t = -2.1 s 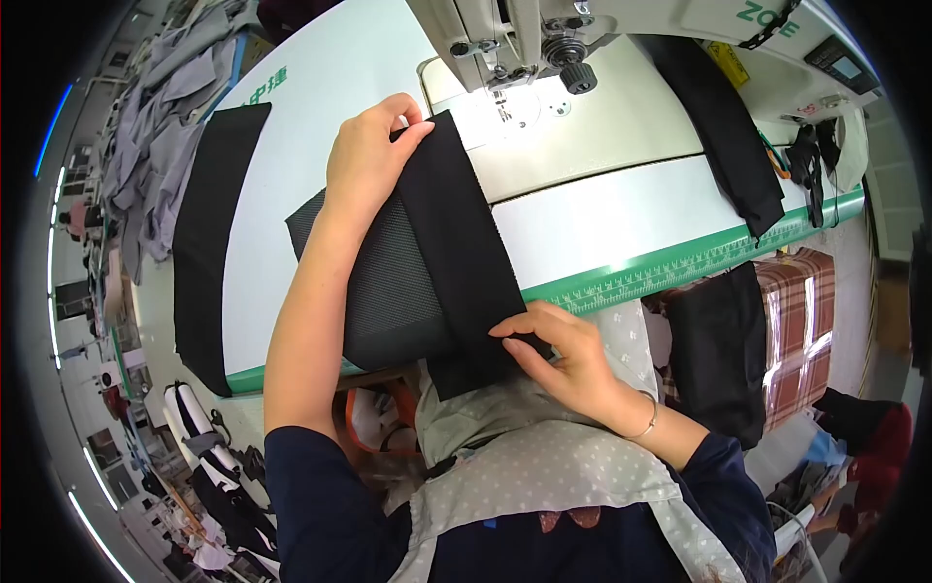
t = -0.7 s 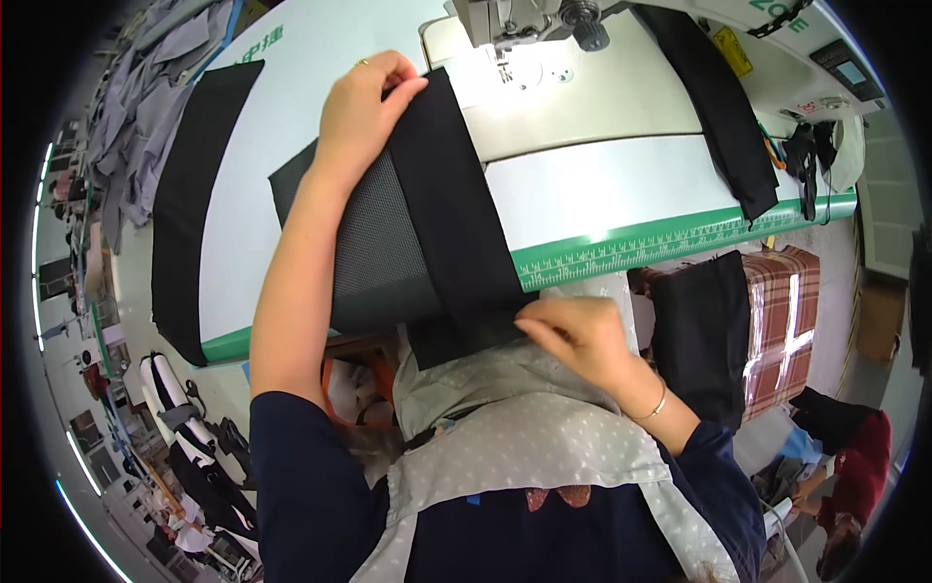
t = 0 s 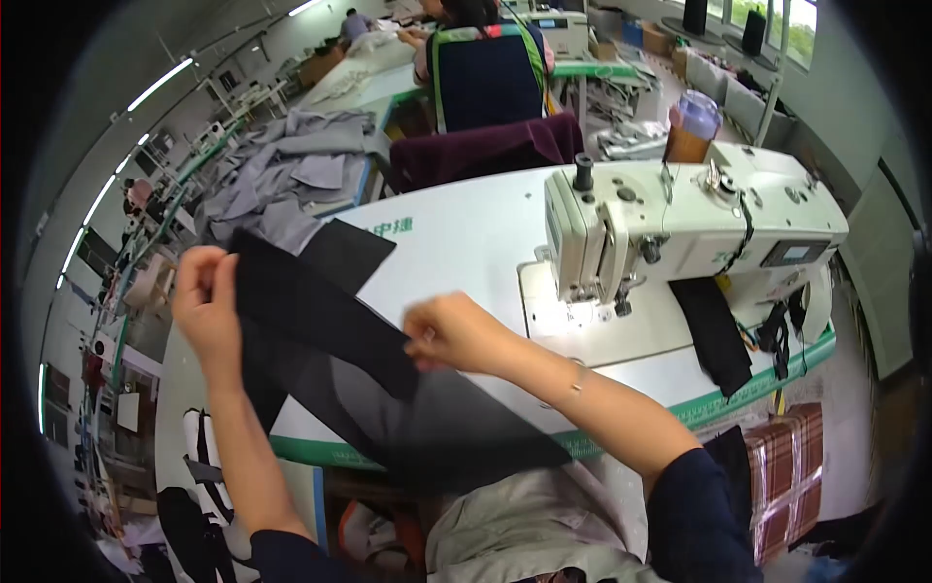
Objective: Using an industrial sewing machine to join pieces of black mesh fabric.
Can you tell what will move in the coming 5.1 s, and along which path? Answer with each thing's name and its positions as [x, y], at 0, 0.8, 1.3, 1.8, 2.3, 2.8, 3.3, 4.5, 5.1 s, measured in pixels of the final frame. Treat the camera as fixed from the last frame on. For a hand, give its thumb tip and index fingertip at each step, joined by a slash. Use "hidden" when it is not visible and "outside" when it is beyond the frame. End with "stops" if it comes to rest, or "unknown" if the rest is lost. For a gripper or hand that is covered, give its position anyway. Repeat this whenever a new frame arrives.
black mesh panel with fabric strip: [371, 386] [453, 345] [465, 355] [475, 398] [479, 404] [486, 404] [467, 409] [468, 405] [446, 396]
left hand: [217, 260]/[212, 263] [512, 475]/[510, 472] [481, 371]/[508, 329] [459, 392]/[423, 356] [546, 348]/[546, 332] [530, 343]/[523, 333] [510, 334]/[511, 330] [519, 329]/[518, 325] [527, 387]/[534, 342]
right hand: [408, 348]/[420, 343] [533, 391]/[512, 371] [551, 439]/[545, 414] [539, 481]/[531, 414] [536, 473]/[531, 417] [576, 438]/[575, 413] [548, 440]/[550, 424] [560, 414]/[563, 392] [554, 395]/[549, 355]

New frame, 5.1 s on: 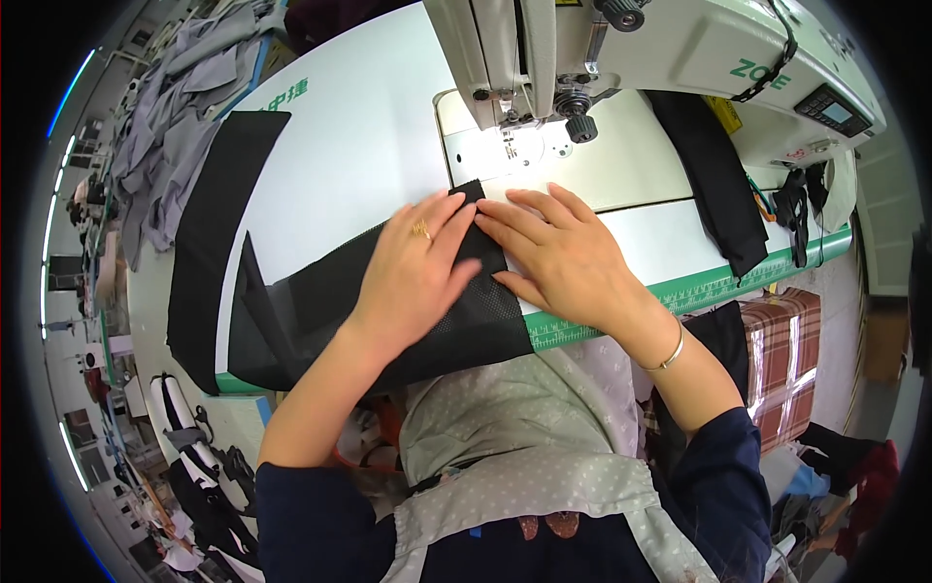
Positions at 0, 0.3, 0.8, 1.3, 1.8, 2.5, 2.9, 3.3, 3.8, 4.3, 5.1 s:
black mesh panel with fabric strip: [357, 299] [370, 287] [369, 275] [359, 280] [350, 276] [350, 280] [374, 284] [385, 264] [397, 252] [384, 252] [375, 244]
left hand: [465, 265]/[464, 205] [489, 267]/[491, 193] [501, 249]/[501, 175] [506, 249]/[502, 177] [510, 233]/[501, 167] [563, 349]/[562, 304] [545, 315]/[545, 265] [478, 298]/[474, 284] [502, 305]/[503, 266] [481, 275]/[506, 201] [476, 218]/[497, 157]
right hand: [501, 275]/[486, 220] [530, 254]/[508, 198] [535, 239]/[520, 181] [535, 245]/[518, 179] [556, 221]/[545, 190] [587, 173]/[596, 186] [571, 159]/[584, 175] [578, 212]/[578, 205] [540, 218]/[542, 209] [547, 217]/[534, 207] [548, 192]/[531, 166]

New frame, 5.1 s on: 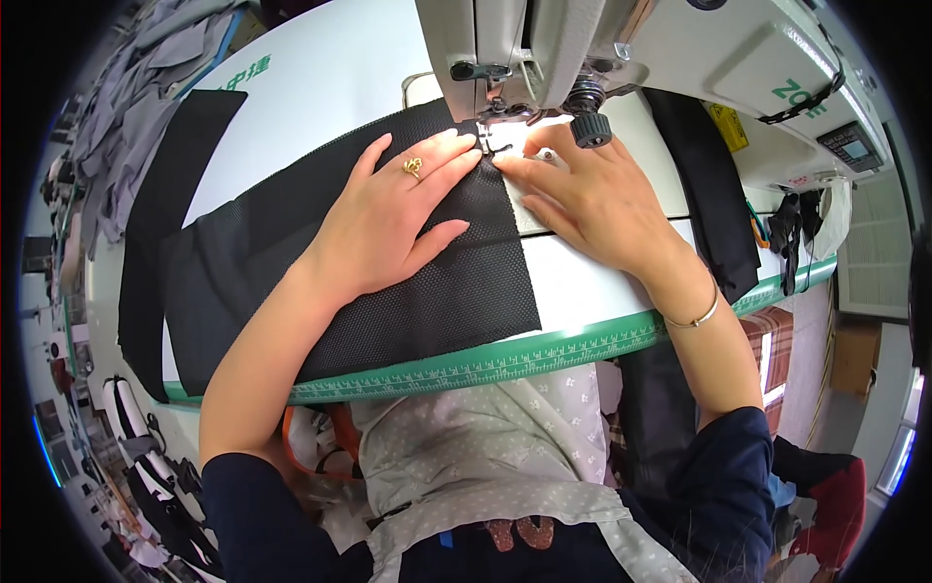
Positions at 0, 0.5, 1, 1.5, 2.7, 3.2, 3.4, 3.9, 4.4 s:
black mesh panel with fabric strip: [328, 248] [320, 242] [328, 245] [369, 259] [548, 296] [544, 287] [543, 285] [547, 281] [547, 310]
left hand: [445, 222]/[474, 154] [451, 211]/[473, 145] [457, 201]/[467, 143] [277, 295]/[289, 236] [463, 251]/[487, 178] [459, 226]/[481, 164] [426, 278]/[455, 232] [490, 394]/[481, 361] [478, 431]/[480, 429]
right hand: [530, 197]/[514, 167] [534, 180]/[536, 168] [547, 171]/[549, 159] [558, 329]/[544, 310] [529, 315]/[515, 231] [529, 299]/[515, 216] [579, 371]/[578, 304] [606, 360]/[619, 321] [628, 396]/[631, 363]

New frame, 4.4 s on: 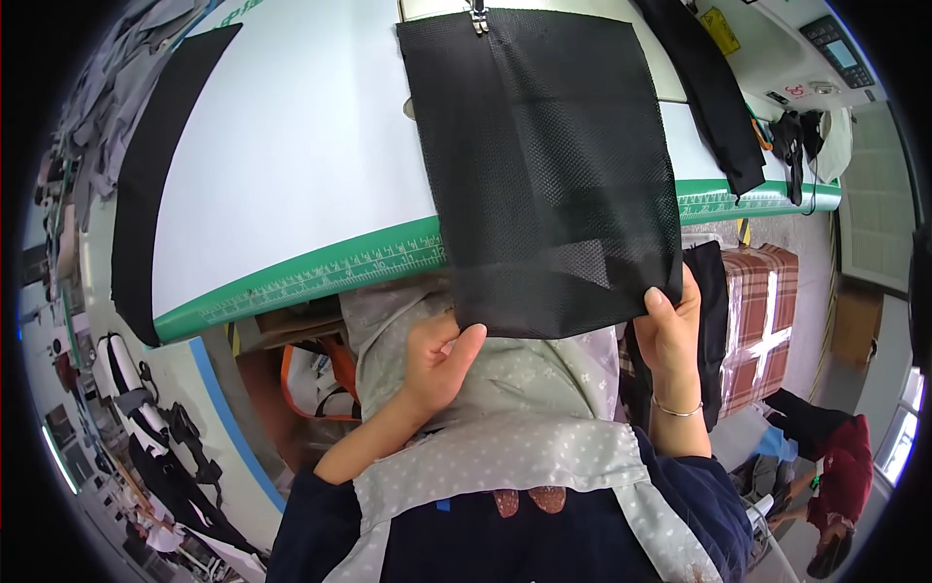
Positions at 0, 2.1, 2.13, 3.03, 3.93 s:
black mesh panel with fabric strip: [550, 197] [527, 147] [528, 143] [533, 104] [521, 85]
left hand: [481, 333]/[483, 334] [444, 128]/[485, 82] [443, 124]/[483, 76] [469, 169]/[486, 105] [440, 204]/[452, 146]
right hand: [642, 292]/[642, 257] [535, 177]/[511, 116] [535, 173]/[510, 113] [543, 231]/[522, 173] [484, 266]/[439, 200]

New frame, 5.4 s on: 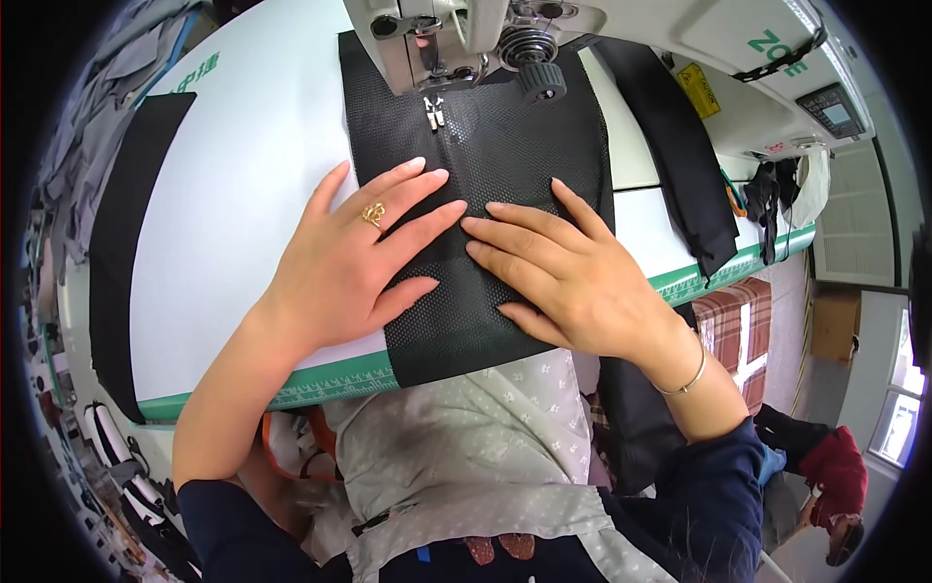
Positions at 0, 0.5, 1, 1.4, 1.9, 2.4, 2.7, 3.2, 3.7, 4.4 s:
black mesh panel with fabric strip: [488, 219] [477, 199] [473, 187] [472, 173] [459, 168] [473, 164] [459, 157] [428, 122] [445, 115] [438, 104]
left hand: [408, 278]/[450, 211] [394, 220]/[438, 160] [393, 206]/[422, 167] [387, 171]/[415, 136] [391, 161]/[410, 121] [387, 128]/[406, 95] [342, 70]/[340, 61] [332, 249]/[322, 166] [406, 208]/[422, 136] [399, 196]/[418, 139]
right hand: [506, 307]/[477, 250] [495, 255]/[469, 198] [488, 218]/[462, 164] [487, 178]/[462, 141] [495, 159]/[498, 131] [516, 146]/[519, 118] [537, 254]/[527, 213] [536, 145]/[513, 104] [484, 238]/[463, 178] [487, 224]/[464, 170]

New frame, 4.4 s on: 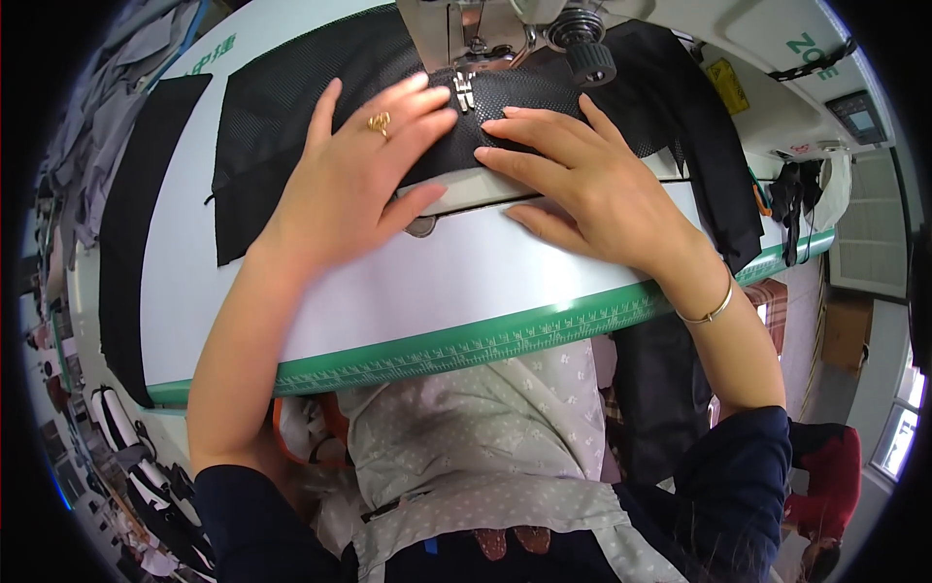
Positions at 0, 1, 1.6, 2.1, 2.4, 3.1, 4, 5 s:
black mesh panel with fabric strip: [466, 87] [393, 56] [390, 43] [386, 53] [393, 50] [393, 53] [364, 183] [376, 190]
left hand: [423, 181]/[445, 122] [413, 136]/[443, 104] [428, 146]/[447, 105] [439, 147]/[451, 107] [441, 147]/[455, 107] [438, 144]/[451, 109] [332, 301]/[330, 250] [446, 225]/[459, 126]
right hand: [514, 212]/[492, 156] [515, 152]/[507, 124] [537, 141]/[534, 124] [536, 141]/[538, 124] [540, 140]/[541, 125] [535, 136]/[538, 123] [563, 94]/[565, 57] [512, 211]/[491, 162]

